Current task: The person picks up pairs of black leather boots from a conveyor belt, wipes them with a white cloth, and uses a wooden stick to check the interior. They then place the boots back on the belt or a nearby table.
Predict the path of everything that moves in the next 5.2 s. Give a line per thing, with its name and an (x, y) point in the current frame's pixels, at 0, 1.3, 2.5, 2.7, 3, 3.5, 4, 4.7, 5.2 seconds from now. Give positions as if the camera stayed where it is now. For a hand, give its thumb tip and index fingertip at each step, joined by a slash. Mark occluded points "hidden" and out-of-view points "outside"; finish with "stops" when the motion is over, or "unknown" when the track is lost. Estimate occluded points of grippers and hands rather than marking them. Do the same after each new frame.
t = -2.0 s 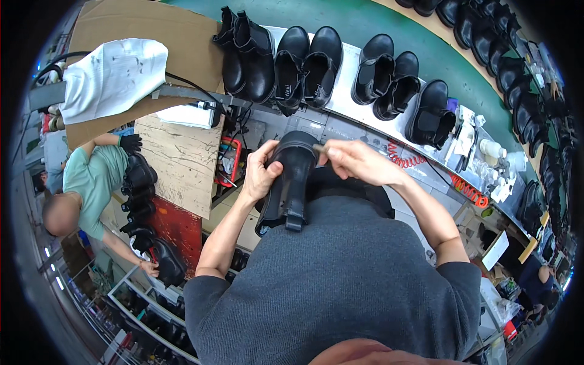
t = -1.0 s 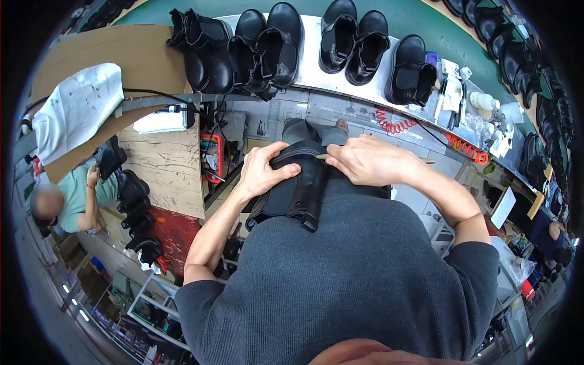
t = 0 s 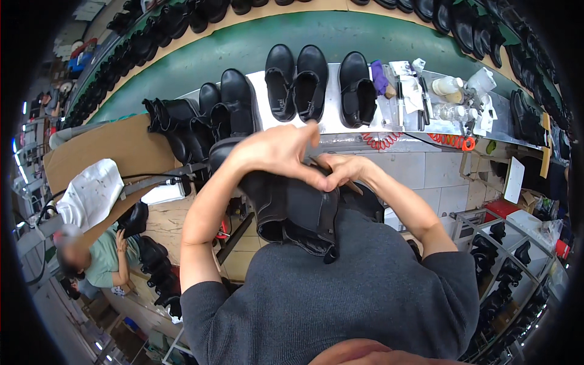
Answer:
black leather ankle boot: (283, 199) (343, 33) (310, 24) outside outside outside outside outside outside
black leather ankle boot: (357, 89) (383, 45) (323, 28) outside outside outside outside outside outside
pointed wooden stick: (349, 184) (386, 116) (353, 59) (369, 32) (375, 44) (382, 59) (384, 57) (384, 57) (380, 60)
left hand: (320, 187)/(307, 147) (350, 19)/(338, 20) (304, 21)/(300, 19) outside unknown
right hand: (322, 189)/(318, 179) (408, 56)/(388, 63) (334, 29)/(336, 42) outside/(341, 12) (369, 37)/(380, 32) (362, 57)/(375, 40) stops

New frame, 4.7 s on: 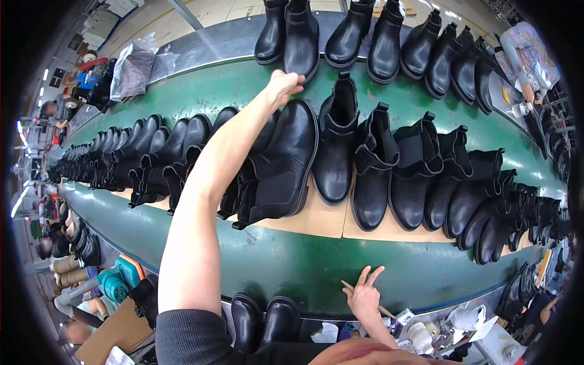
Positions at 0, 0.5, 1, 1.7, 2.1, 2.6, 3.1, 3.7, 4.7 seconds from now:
black leather ankle boot: (300, 41) (306, 31) (306, 31) (306, 31) (306, 31) (306, 31) (306, 31) hidden hidden
pointed wooden stick: (369, 300) (362, 299) (357, 292) (364, 295) (365, 302) (363, 299) (363, 295) (360, 345) hidden
pair of black leather boots: (354, 155) (354, 155) (380, 177) (194, 58) (217, 54) (224, 37) (221, 35) hidden hidden
black leather ankle boot: (246, 321) (246, 321) (246, 321) (246, 321) (246, 321) (246, 321) (246, 321) (246, 321) (274, 353)
black leather ankle boot: (281, 321) (281, 321) (281, 321) (281, 321) (281, 321) (281, 321) (281, 321) (281, 321) (317, 348)
left hand: (303, 77)/(298, 76) (392, 135)/(380, 85) (381, 181)/(372, 173) (188, 42)/(186, 36) (236, 54)/(204, 33) (239, 80)/(213, 73) (198, 87)/(198, 81) (205, 315)/(212, 308) (220, 342)/(253, 340)
right hand: (347, 291)/(372, 269) (342, 290)/(368, 268) (340, 284)/(363, 263) (342, 288)/(367, 266) (344, 292)/(369, 270) (342, 289)/(367, 268) (340, 286)/(365, 265) (365, 332)/(371, 326) (308, 339)/(294, 332)

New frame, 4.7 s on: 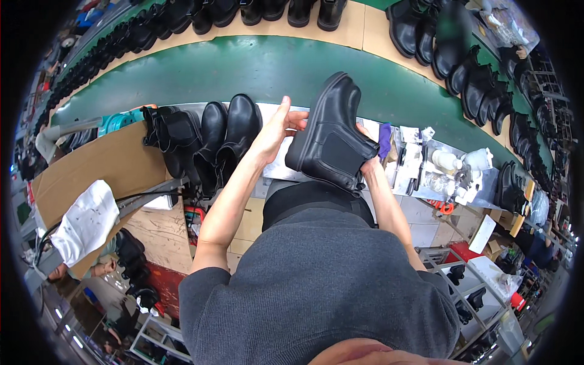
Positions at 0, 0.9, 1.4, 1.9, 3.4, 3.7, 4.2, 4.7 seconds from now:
black leather ankle boot: (330, 137) (311, 108) (296, 121) (320, 111) (301, 125) (296, 126) (288, 137) (293, 146)
black leather ankle boot: (363, 153) (361, 111) (370, 125) (365, 110) (332, 129) (328, 128) (374, 140) (377, 146)
left hand: (283, 99)/(310, 116) (290, 101)/(320, 108) (300, 115)/(323, 115) (292, 91)/(298, 89) (283, 115)/(278, 122) (305, 108)/(273, 86) (307, 84)/(291, 80) (301, 78)/(298, 83)
right hand: (361, 123)/(343, 124) (384, 109)/(374, 97) (376, 121)/(352, 116) (380, 102)/(389, 92) (352, 120)/(349, 125) (319, 120)/(345, 94) (367, 90)/(351, 92) (368, 84)/(345, 101)

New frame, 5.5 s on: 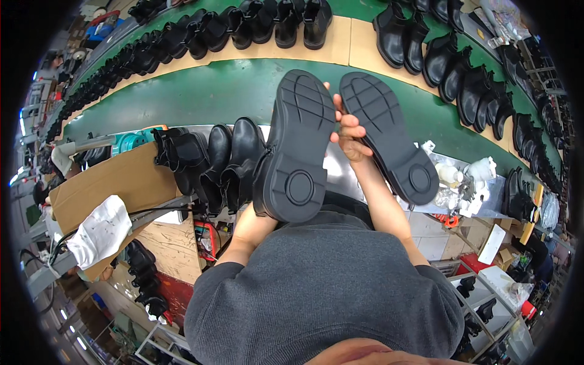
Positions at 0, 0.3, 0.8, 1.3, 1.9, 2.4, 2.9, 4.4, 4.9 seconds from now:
black leather ankle boot: (295, 148) (292, 148) (290, 147) (293, 141) (349, 35) (337, 28) stops
black leather ankle boot: (388, 137) (380, 142) (320, 145) (324, 145) (375, 41) (361, 32) stops
black leather ankle boot: (390, 35) (390, 35) (390, 35) (390, 35) (449, 45) (386, 99) (320, 145) (338, 135) (346, 129)
black leather ankle boot: (414, 43) (414, 43) (414, 43) (414, 43) (472, 53) (417, 87) (292, 153) (297, 129) (301, 127)
left hand: (289, 98)/(328, 92) (288, 94)/(326, 88) (297, 126)/(272, 118) (316, 169)/(302, 172) (354, 38)/(340, 40) (322, 46)/(317, 40) (267, 145)/(275, 152) (285, 131)/(304, 124) (278, 119)/(290, 104)
right hand: (367, 103)/(333, 97) (375, 99)/(337, 100) (320, 134)/(336, 127) (398, 35)/(408, 15) (470, 48)/(477, 50) (418, 109)/(415, 97) (350, 123)/(350, 118) (359, 135)/(364, 118) (364, 132)/(363, 112)

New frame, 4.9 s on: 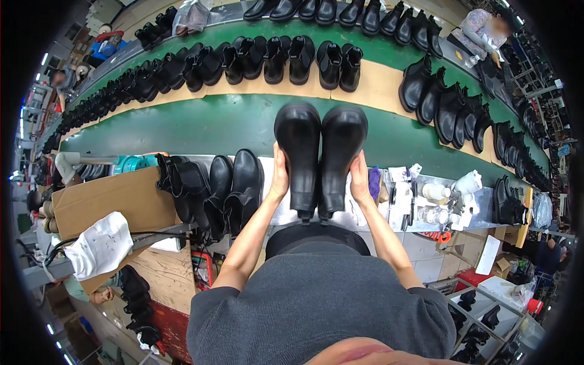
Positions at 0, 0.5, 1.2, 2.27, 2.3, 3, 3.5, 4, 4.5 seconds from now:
pointed wooden stick: (377, 204) (377, 204) (377, 204) (377, 204) (377, 204) (377, 204) (377, 204) (377, 202) (380, 191)
black leather ankle boot: (340, 157) (353, 172) (354, 173) (335, 129) (335, 129) (351, 144) (341, 150) (334, 150) (337, 162)
black leather ankle boot: (299, 157) (289, 176) (301, 180) (299, 128) (298, 128) (293, 155) (285, 189) stops
left hand: (279, 149)/(288, 136) (285, 160)/(311, 163) (280, 186)/(282, 141) (274, 145)/(296, 140) (275, 145)/(296, 139) (275, 170)/(298, 164) (282, 187)/(264, 166) (349, 184)/(316, 145) (345, 196)/(324, 155)
right hand: (356, 158)/(354, 141) (360, 165)/(336, 163) (377, 180)/(362, 149) (359, 142)/(338, 140) (359, 142)/(338, 140) (371, 160)/(341, 156) (362, 168)/(335, 174) (378, 202)/(387, 191) (377, 200)/(385, 187)

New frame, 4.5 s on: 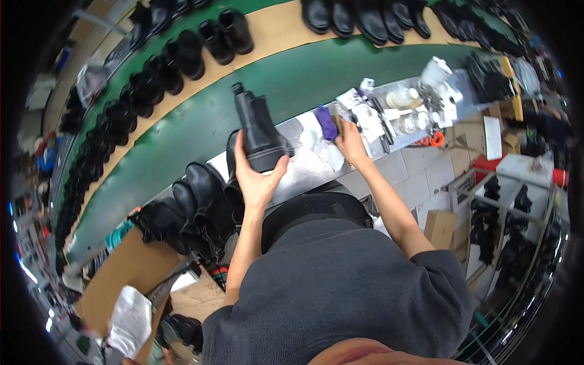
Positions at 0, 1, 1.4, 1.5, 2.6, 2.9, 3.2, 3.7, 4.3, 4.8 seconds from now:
black leather ankle boot: (260, 130) (279, 167) stops
thin pen-like brush: hidden (292, 219) (247, 289) (243, 285) (244, 281) (243, 283) (245, 288) (238, 290) (242, 293) (250, 282)
left hand: (286, 159)/(245, 131) (298, 215)/(286, 211) (256, 286)/(259, 288) (250, 284)/(255, 287) (244, 279)/(250, 276) (246, 283)/(254, 287) (233, 274)/(234, 281) (238, 282)/(236, 286) (238, 282)/(245, 288) (251, 284)/(254, 282)
right hand: (342, 136)/(343, 119) (299, 153)/(292, 137) (289, 162)/(286, 138) (288, 173)/(287, 146) (258, 250)/(245, 246) (263, 253)/(251, 249) (270, 253)/(258, 250) (292, 248)/(285, 241) (283, 245)/(275, 240) (275, 249)/(267, 245)

